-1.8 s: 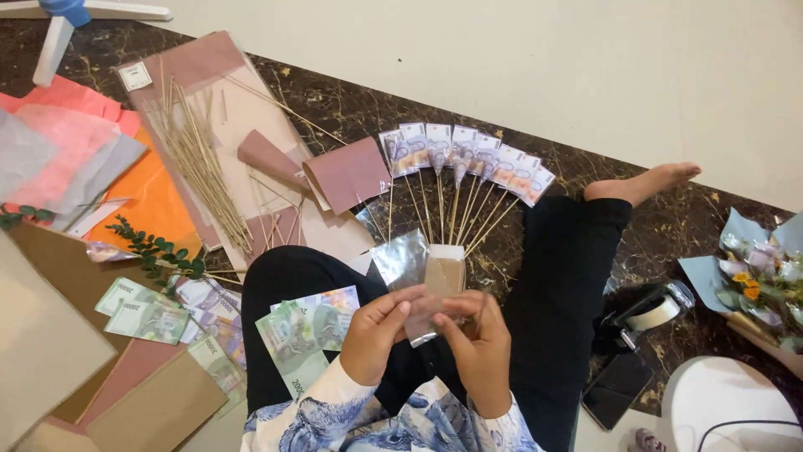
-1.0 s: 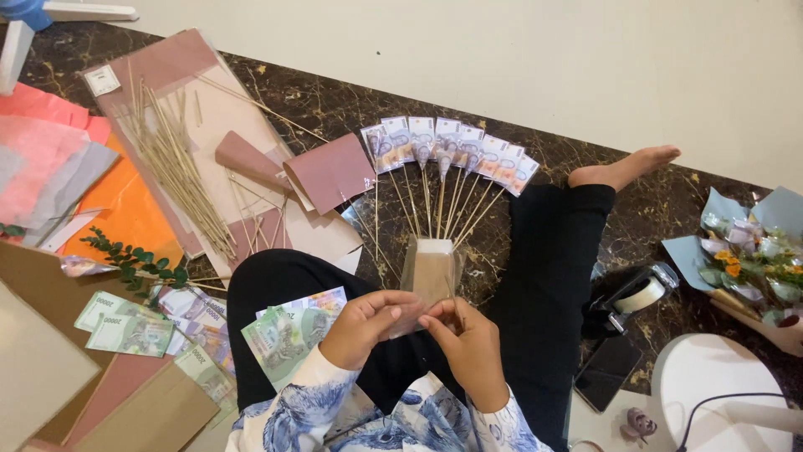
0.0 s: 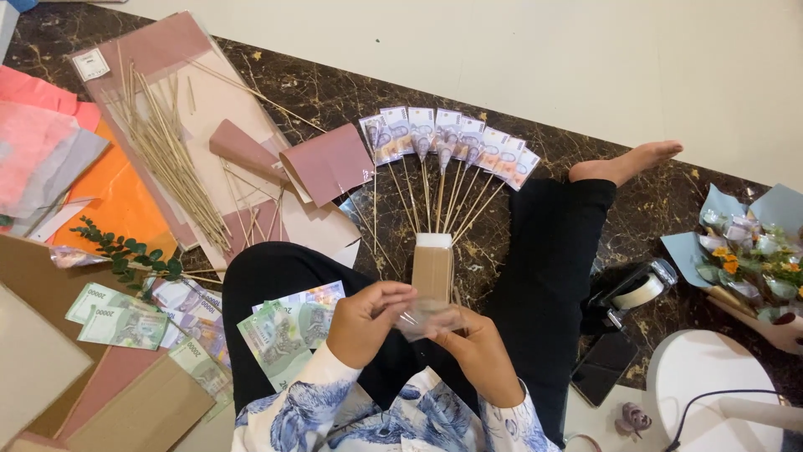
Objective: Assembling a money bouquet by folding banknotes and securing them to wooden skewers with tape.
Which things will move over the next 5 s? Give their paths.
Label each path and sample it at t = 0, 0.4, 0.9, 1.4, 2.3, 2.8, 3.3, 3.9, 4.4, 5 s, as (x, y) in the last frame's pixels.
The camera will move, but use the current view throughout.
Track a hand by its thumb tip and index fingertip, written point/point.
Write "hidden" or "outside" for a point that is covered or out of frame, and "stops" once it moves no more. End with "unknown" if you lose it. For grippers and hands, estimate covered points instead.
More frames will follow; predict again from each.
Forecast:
clear plastic sleeve: (423, 319) (369, 292) (391, 293) (299, 270) (292, 274) (363, 259) (421, 270) (447, 321) (429, 350) (417, 339)
purple 10000 banknote: (306, 300) (306, 300) (306, 300) (322, 300) (326, 290) (450, 255) (518, 317) (533, 325) (505, 298) (494, 325)
wooden skewer: (457, 331) (450, 331) (441, 322) hidden hidden (523, 284) (619, 351) (609, 325) (601, 304) (588, 316)
left hand: (405, 305)/(411, 289) (379, 287)/(371, 275) (386, 306)/(393, 289) (304, 288)/(292, 264) (311, 305)/(307, 282) (371, 310)/(371, 262) (429, 290)/(443, 283) (445, 313)/(448, 308) (455, 333)/(458, 320) (443, 323)/(450, 309)
right hand: (425, 330)/(420, 329) (429, 325)/(422, 324) (416, 321)/(411, 313) (342, 296)/(346, 279) (350, 282)/(354, 279) (478, 279)/(480, 268) (549, 331)/(556, 330) (564, 342)/(559, 326) (538, 296)/(540, 290) (533, 313)/(520, 306)

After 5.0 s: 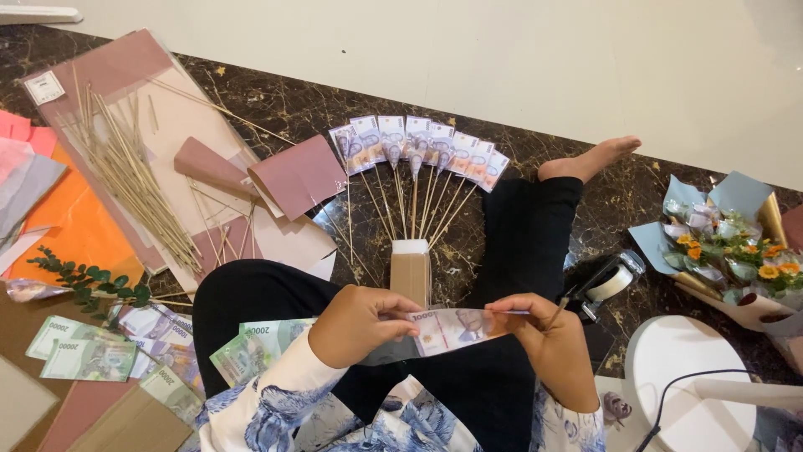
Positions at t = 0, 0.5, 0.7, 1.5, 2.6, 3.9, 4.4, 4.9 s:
clear plastic sleeve: (391, 348) (396, 342) (396, 344) (415, 335) (429, 319) (433, 277) (369, 252) (367, 270)
purple 10000 banknote: (462, 328) (453, 317) (444, 321) (434, 311) (434, 307) (450, 268) (429, 293) (424, 296)
wooden skewer: (556, 311) (550, 306) (535, 304) (522, 294) (520, 296) (543, 300) (521, 334) (525, 334)
left hand: (416, 330)/(423, 314) (421, 315)/(425, 308) (424, 315)/(426, 303) (422, 304)/(423, 289) (417, 306)/(416, 291) (439, 343)/(446, 343) (405, 296)/(398, 274) (407, 297)/(398, 280)
right hand: (504, 313)/(491, 306) (493, 306)/(486, 300) (483, 310)/(474, 302) (470, 299)/(469, 283) (466, 293)/(477, 269) (480, 282)/(477, 273) (459, 321)/(460, 317) (462, 319)/(462, 303)

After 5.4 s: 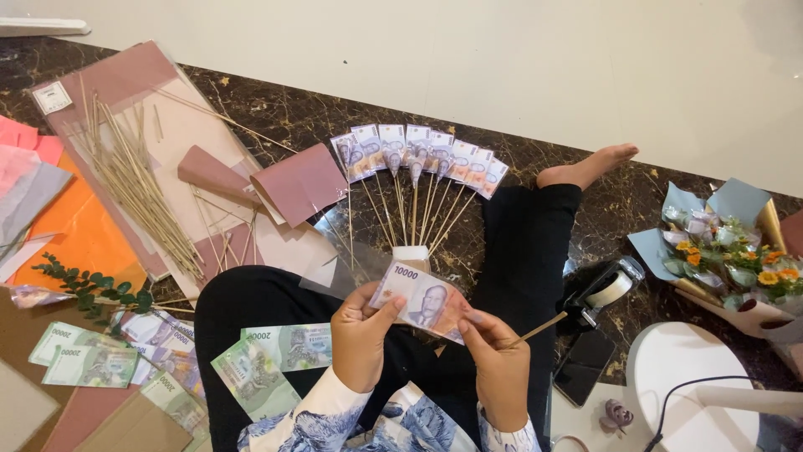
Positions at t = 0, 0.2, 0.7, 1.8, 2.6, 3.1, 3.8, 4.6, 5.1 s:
clear plastic sleeve: (366, 276) (370, 260) (367, 258) (366, 256) (374, 259) (373, 257) (391, 259) (400, 266) (400, 257)
purple 10000 banknote: (423, 301) (417, 299) (406, 299) (399, 296) (396, 294) (390, 296) (405, 288) (408, 282) (408, 279)
wooden skewer: (523, 338) (515, 338) (504, 337) (491, 329) (470, 335) (474, 326) (478, 309) (478, 316) (472, 315)
left hand: (401, 301)/(391, 283) (414, 306)/(404, 281) (412, 303)/(401, 284) (414, 308)/(405, 293) (409, 307)/(400, 293) (407, 305)/(409, 295) (419, 319)/(415, 285) (411, 310)/(415, 298) (395, 324)/(410, 296)
right hand: (461, 324)/(463, 311) (451, 325)/(451, 320) (440, 325)/(439, 318) (446, 318)/(450, 309) (433, 324)/(433, 319) (422, 326)/(425, 321) (424, 315)/(427, 311) (425, 313)/(426, 308) (426, 319)/(422, 308)

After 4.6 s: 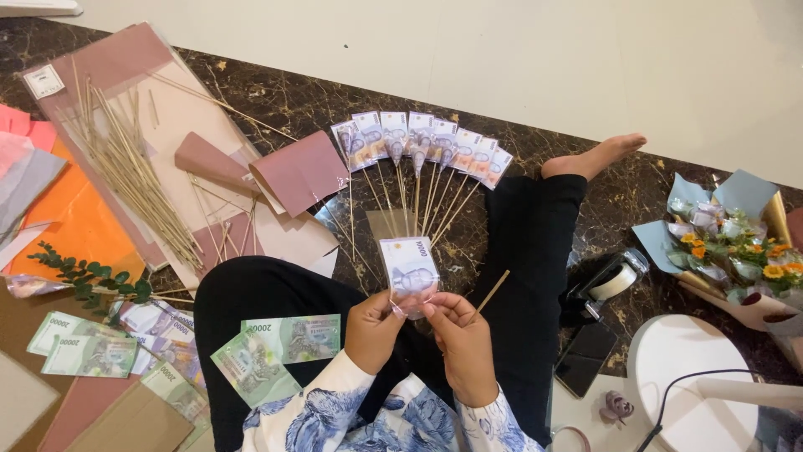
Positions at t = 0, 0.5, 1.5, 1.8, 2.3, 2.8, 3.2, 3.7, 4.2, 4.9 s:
clear plastic sleeve: (401, 257) (402, 248) (394, 246) (390, 247) (367, 265) (350, 276) (348, 274) (368, 271) (372, 281) (384, 301)
purple 10000 banknote: (410, 274) (409, 270) (400, 273) (399, 274) (382, 289) (377, 291) (372, 292) (389, 291) (395, 298) (397, 305)
wooden skewer: (481, 308) (475, 307) (465, 308) (466, 310) (469, 317) (473, 329) (467, 327) (483, 319) (493, 327) (490, 326)
left hand: (413, 302)/(417, 290) (396, 316)/(412, 287) (393, 291)/(404, 293) (392, 295)/(404, 291) (387, 291)/(393, 280) (376, 288)/(380, 273) (371, 291)/(379, 279) (383, 287)/(399, 286) (386, 291)/(400, 271) (391, 294)/(405, 280)
right hand: (427, 305)/(427, 299) (428, 311)/(424, 300) (412, 317)/(412, 320) (414, 317)/(418, 318) (416, 324)/(418, 321) (426, 323)/(413, 318) (429, 317)/(414, 318) (424, 310)/(420, 300) (426, 315)/(429, 309) (425, 320)/(424, 310)

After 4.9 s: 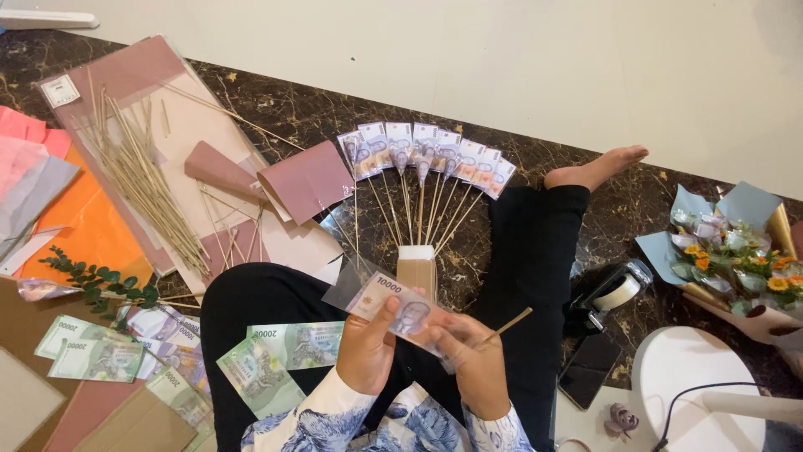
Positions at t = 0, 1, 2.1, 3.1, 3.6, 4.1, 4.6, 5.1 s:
clear plastic sleeve: (389, 308) (411, 324) (387, 296) (441, 307) (438, 308) (428, 317) (437, 350) (429, 323)
purple 10000 banknote: (401, 313) (395, 310) (387, 296) (441, 307) (438, 308) (428, 317) (437, 350) (429, 323)
wooden skewer: (494, 334) (494, 332) (489, 319) (489, 320) (500, 316) (494, 312) (469, 339) (482, 311)
left hand: (396, 301)/(410, 288) (408, 306)/(419, 292) (396, 300)/(397, 275) (414, 319)/(425, 299) (420, 333)/(421, 284) (417, 338)/(425, 288) (410, 361)/(437, 317) (397, 338)/(413, 287)
right hand: (429, 328)/(428, 318) (429, 330)/(431, 326) (437, 320)/(441, 319) (440, 309)/(438, 305) (448, 307)/(448, 296) (442, 311)/(447, 297) (432, 359)/(433, 306) (459, 334)/(461, 285)

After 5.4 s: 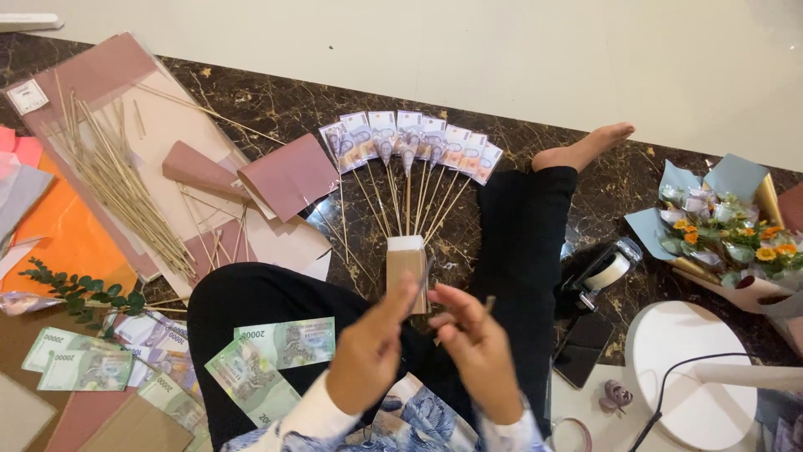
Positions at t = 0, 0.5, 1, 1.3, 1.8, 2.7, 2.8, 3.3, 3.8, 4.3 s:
clear plastic sleeve: (423, 299) (436, 274) (425, 310) (419, 303) (405, 301) (413, 320) (412, 321) (418, 323) (423, 324) (420, 330)
purple 10000 banknote: (423, 299) (436, 274) (425, 310) (419, 303) (405, 301) (413, 320) (412, 321) (418, 323) (423, 324) (420, 330)
wooden skewer: (470, 318) (497, 322) (474, 327) (460, 331) (435, 337) hidden hidden hidden hidden hidden
left hand: (393, 332)/(408, 290) (404, 320)/(398, 298) (397, 313)/(400, 307) (383, 307)/(394, 298) (383, 308)/(376, 269) (416, 323)/(423, 295) (412, 319)/(422, 298) (410, 315)/(419, 307) (400, 310)/(410, 297) (401, 313)/(404, 307)
right hand: (439, 324)/(441, 291) (454, 303)/(460, 302) (461, 318)/(459, 308) (452, 316)/(463, 298) (414, 341)/(421, 297) (422, 319)/(422, 321) (422, 319)/(422, 317) (436, 319)/(435, 308) (438, 322)/(435, 310) (430, 329)/(437, 300)

